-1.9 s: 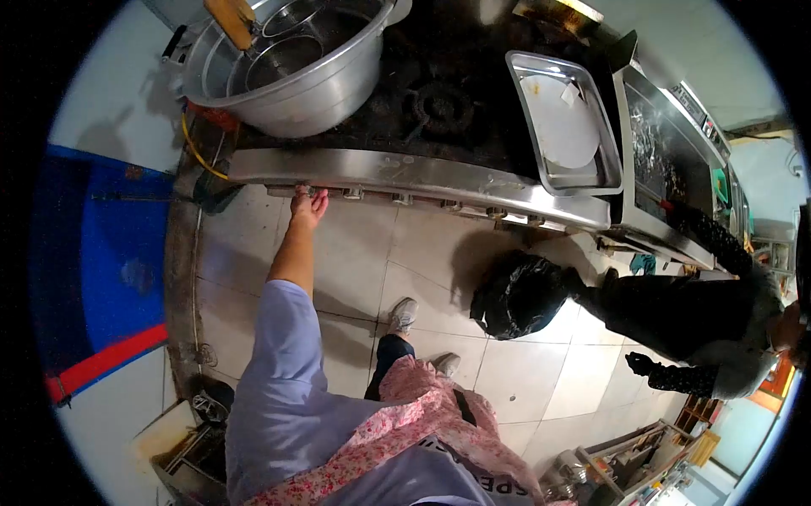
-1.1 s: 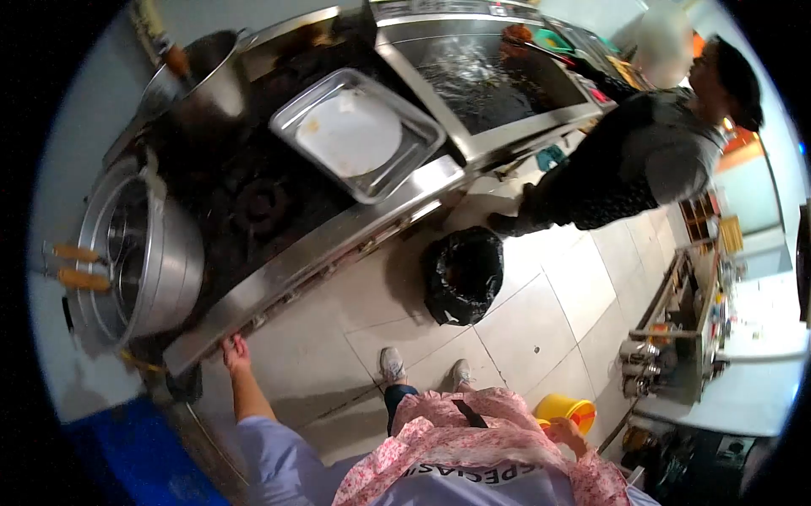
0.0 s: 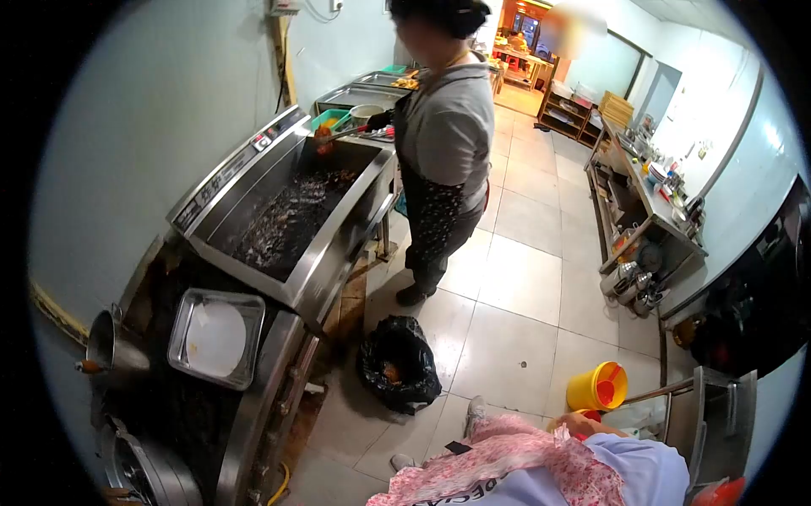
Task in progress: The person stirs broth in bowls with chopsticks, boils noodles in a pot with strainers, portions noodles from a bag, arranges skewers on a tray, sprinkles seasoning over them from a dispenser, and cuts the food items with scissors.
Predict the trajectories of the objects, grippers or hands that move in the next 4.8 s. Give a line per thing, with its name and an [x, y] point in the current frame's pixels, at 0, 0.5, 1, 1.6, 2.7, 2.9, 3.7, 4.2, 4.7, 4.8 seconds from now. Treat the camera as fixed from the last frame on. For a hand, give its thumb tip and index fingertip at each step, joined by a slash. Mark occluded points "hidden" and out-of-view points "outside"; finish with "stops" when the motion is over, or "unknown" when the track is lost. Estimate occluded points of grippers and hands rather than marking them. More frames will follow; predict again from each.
left hand: [318, 478]/[325, 477] [441, 381]/[445, 387] [442, 274]/[442, 283] [509, 198]/[510, 202] [499, 117]/[499, 120] [500, 106]/[500, 109] [484, 74]/[482, 77] stops
right hand: [553, 430]/[552, 432] [583, 360]/[579, 359] [608, 298]/[606, 299] [616, 242]/[616, 244] [566, 148]/[567, 150] [538, 120]/[538, 121] [485, 72]/[483, 72] stops

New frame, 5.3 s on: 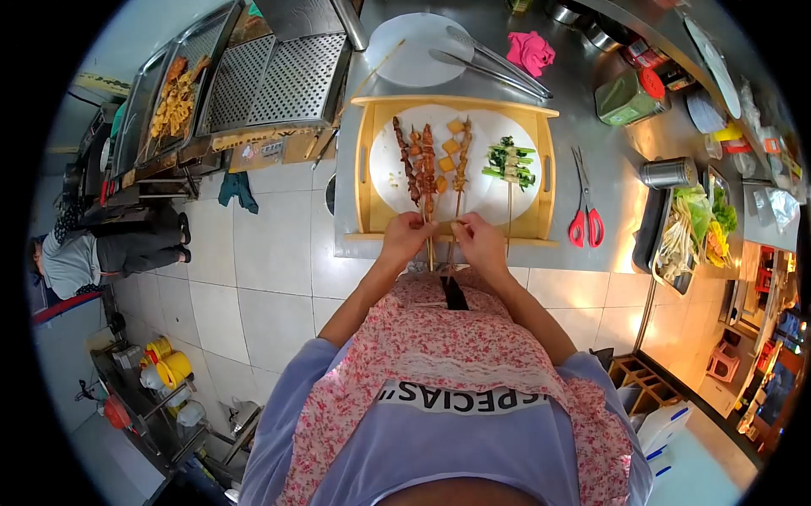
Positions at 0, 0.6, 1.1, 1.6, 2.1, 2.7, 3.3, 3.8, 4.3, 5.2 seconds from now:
steel seasoning shaker: [668, 172] [668, 172] [668, 172] [668, 172] [675, 174] [668, 179] [572, 105] [440, 86] [414, 71] [464, 52]
fried tofu cube skewer: [447, 158] [444, 161] [444, 164] [444, 164] [444, 164] [444, 164] [444, 164] [444, 164] [444, 164] [429, 167]
left hand: [435, 222]/[432, 229] [427, 225]/[415, 233] [415, 229]/[402, 232] [411, 229]/[399, 230] [408, 230]/[398, 228] [410, 228]/[395, 226] [407, 235]/[398, 222] [409, 239]/[402, 225] stops
right hand: [454, 224]/[460, 225] [441, 220]/[445, 221] [536, 108]/[527, 119] [635, 147]/[625, 141] [683, 187]/[673, 165] [687, 193]/[682, 176] [574, 92]/[577, 86] [429, 79]/[460, 58] [395, 69]/[429, 42] [434, 51]/[463, 36]

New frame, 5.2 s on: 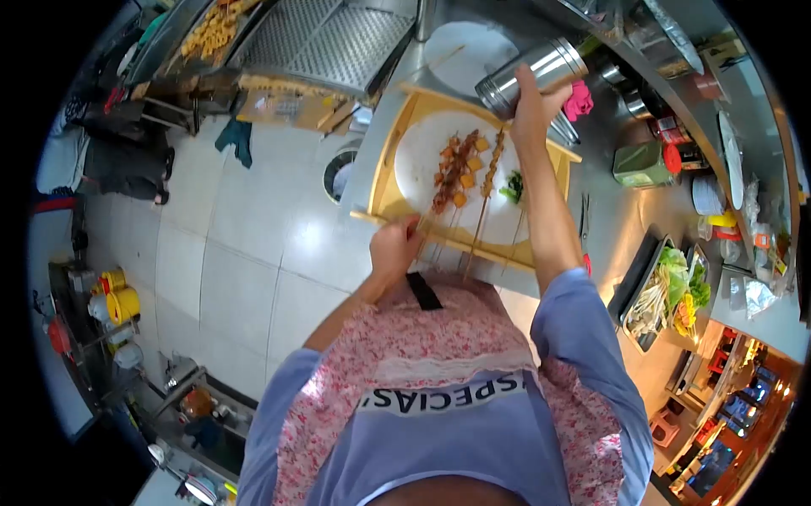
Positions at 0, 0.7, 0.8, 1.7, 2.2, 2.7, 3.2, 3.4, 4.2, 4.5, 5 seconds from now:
steel seasoning shaker: [531, 78] [547, 113] [549, 112] [537, 119] [490, 136] [532, 99] [481, 95] [465, 101] [477, 92] [464, 112] [482, 135]
reddish meat skewers: [449, 171] [448, 169] [448, 169] [448, 169] [448, 169] [448, 169] [446, 173] [445, 179] [448, 179] [447, 188] [441, 180]
fried tofu cube skewer: [471, 170] [456, 192] stops
thin light-brown meat skewer: [493, 163] [493, 163] [493, 163] [484, 180] [467, 192] [483, 185] [477, 193] stops
left hand: [419, 233]/[415, 220] [437, 232]/[433, 227] [461, 240]/[455, 237] [447, 251]/[440, 253] [438, 257]/[435, 255] [446, 258]/[437, 255] [422, 232]/[416, 228] [422, 230]/[416, 229] [414, 236]/[415, 232] [418, 234]/[416, 228] [420, 230]/[417, 220]
right hand: [512, 68]/[538, 64] [536, 104]/[558, 95] [542, 100]/[564, 94] [528, 109]/[551, 100] [492, 126]/[517, 111] [518, 87]/[540, 84] [473, 89]/[500, 77] [455, 96]/[482, 81] [461, 89]/[489, 73] [463, 108]/[485, 93] [469, 128]/[498, 114]

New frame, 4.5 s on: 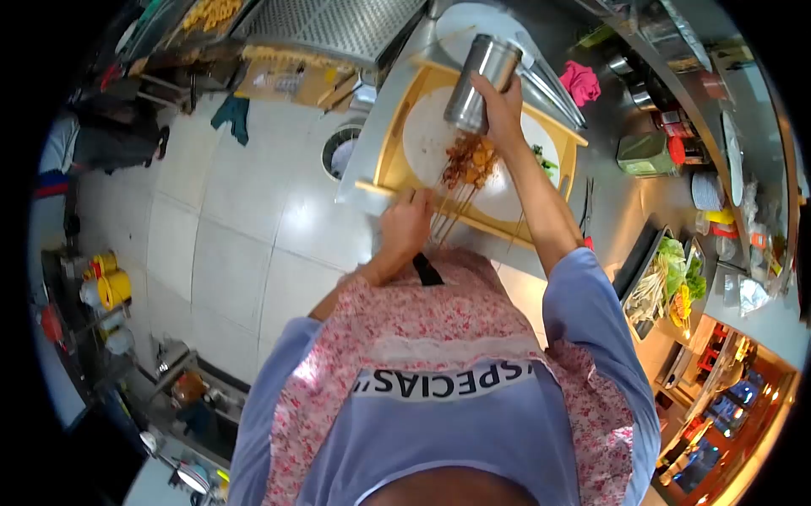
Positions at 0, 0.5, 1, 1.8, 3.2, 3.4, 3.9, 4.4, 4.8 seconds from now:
steel seasoning shaker: [483, 83] [502, 105] [554, 107] [579, 118] [581, 118] [572, 118] [583, 145] [587, 137] [555, 130]
reddish meat skewers: [456, 162] [450, 154] [454, 136] stops
fried tofu cube skewer: [473, 163] [473, 163] [495, 161] [480, 149] stops
green vegetable roll skewer: [542, 161] [542, 161] [542, 161] [560, 181] [545, 180] [543, 180] [536, 179] [536, 178] [528, 182]
left hand: [427, 205]/[425, 200] [429, 202]/[426, 192] [474, 221]/[466, 213] [514, 225]/[509, 225] [505, 233]/[499, 233] [507, 232]/[500, 231] [510, 227]/[505, 228] [512, 234]/[508, 233] [510, 239]/[502, 235]
right hand: [481, 80]/[502, 69] [487, 99]/[515, 89] [558, 102]/[569, 95] [580, 113]/[593, 105] [583, 113]/[595, 103] [570, 114]/[584, 101] [579, 142]/[590, 128] [583, 131]/[592, 124] [558, 123]/[568, 109]

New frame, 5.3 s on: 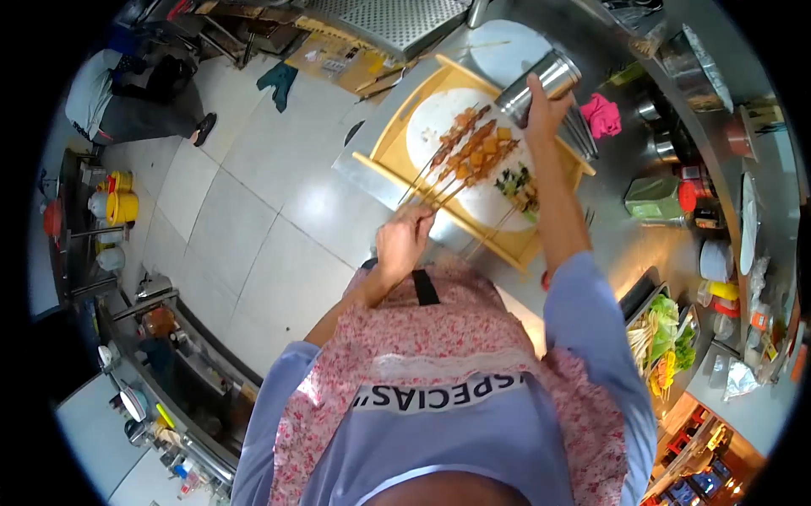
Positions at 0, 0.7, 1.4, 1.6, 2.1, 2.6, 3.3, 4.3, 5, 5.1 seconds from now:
steel seasoning shaker: [537, 87] [475, 82] [500, 120] [570, 162] [636, 249] [625, 253] stops
reddish meat skewers: [456, 135] [452, 155] [445, 154] [465, 132] stops
left hand: [428, 218]/[426, 212] [406, 198]/[402, 196] [401, 202]/[401, 199] [402, 199]/[400, 197] [407, 198]/[403, 198] [407, 198]/[402, 197] [240, 172]/[243, 173] [216, 52]/[218, 56] outside outside
right hand: [533, 76]/[560, 77] [461, 75]/[493, 66] [522, 109]/[516, 110] [608, 181]/[586, 149] [630, 263]/[637, 242] [616, 277]/[612, 256] [429, 104]/[421, 97] outside outside outside

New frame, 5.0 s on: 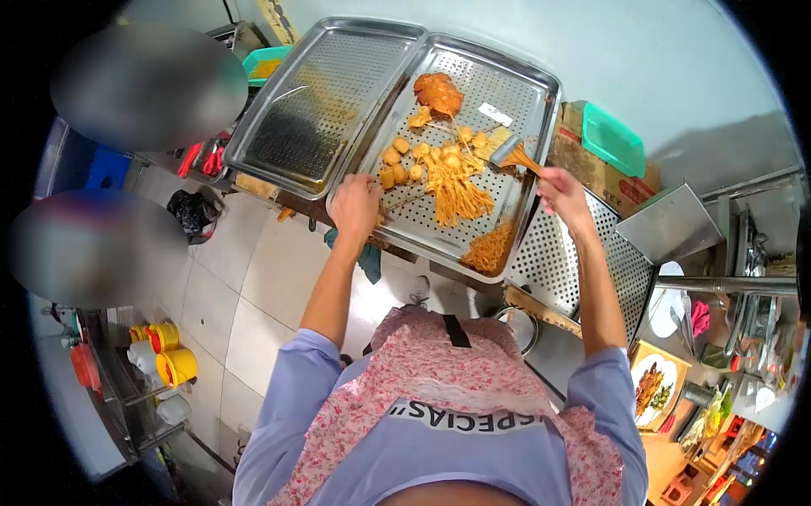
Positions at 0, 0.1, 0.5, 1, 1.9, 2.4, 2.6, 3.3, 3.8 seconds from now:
fried chicken cutlet skewer: [438, 95] [438, 95] [438, 94] [447, 95] [588, 255] [585, 261] stops
fried enoki mushroom skewer: [459, 194] [459, 194] [459, 194] [459, 194] [459, 194] [459, 194] [459, 194] [458, 190] [469, 208]
left hand: [376, 187]/[369, 179] [372, 180]/[366, 171] [375, 166]/[369, 165] [376, 161]/[369, 164] [469, 250]/[466, 245] [436, 269]/[430, 263] [390, 204]/[386, 196] [388, 194]/[385, 188] [399, 181]/[400, 179]
right hand: [542, 183]/[539, 175] [510, 154]/[509, 147] [461, 124]/[466, 124] [477, 121]/[478, 120] [574, 303]/[573, 298] [573, 330]/[581, 323] [546, 327]/[553, 312] [405, 211]/[406, 214] [419, 215]/[419, 221]

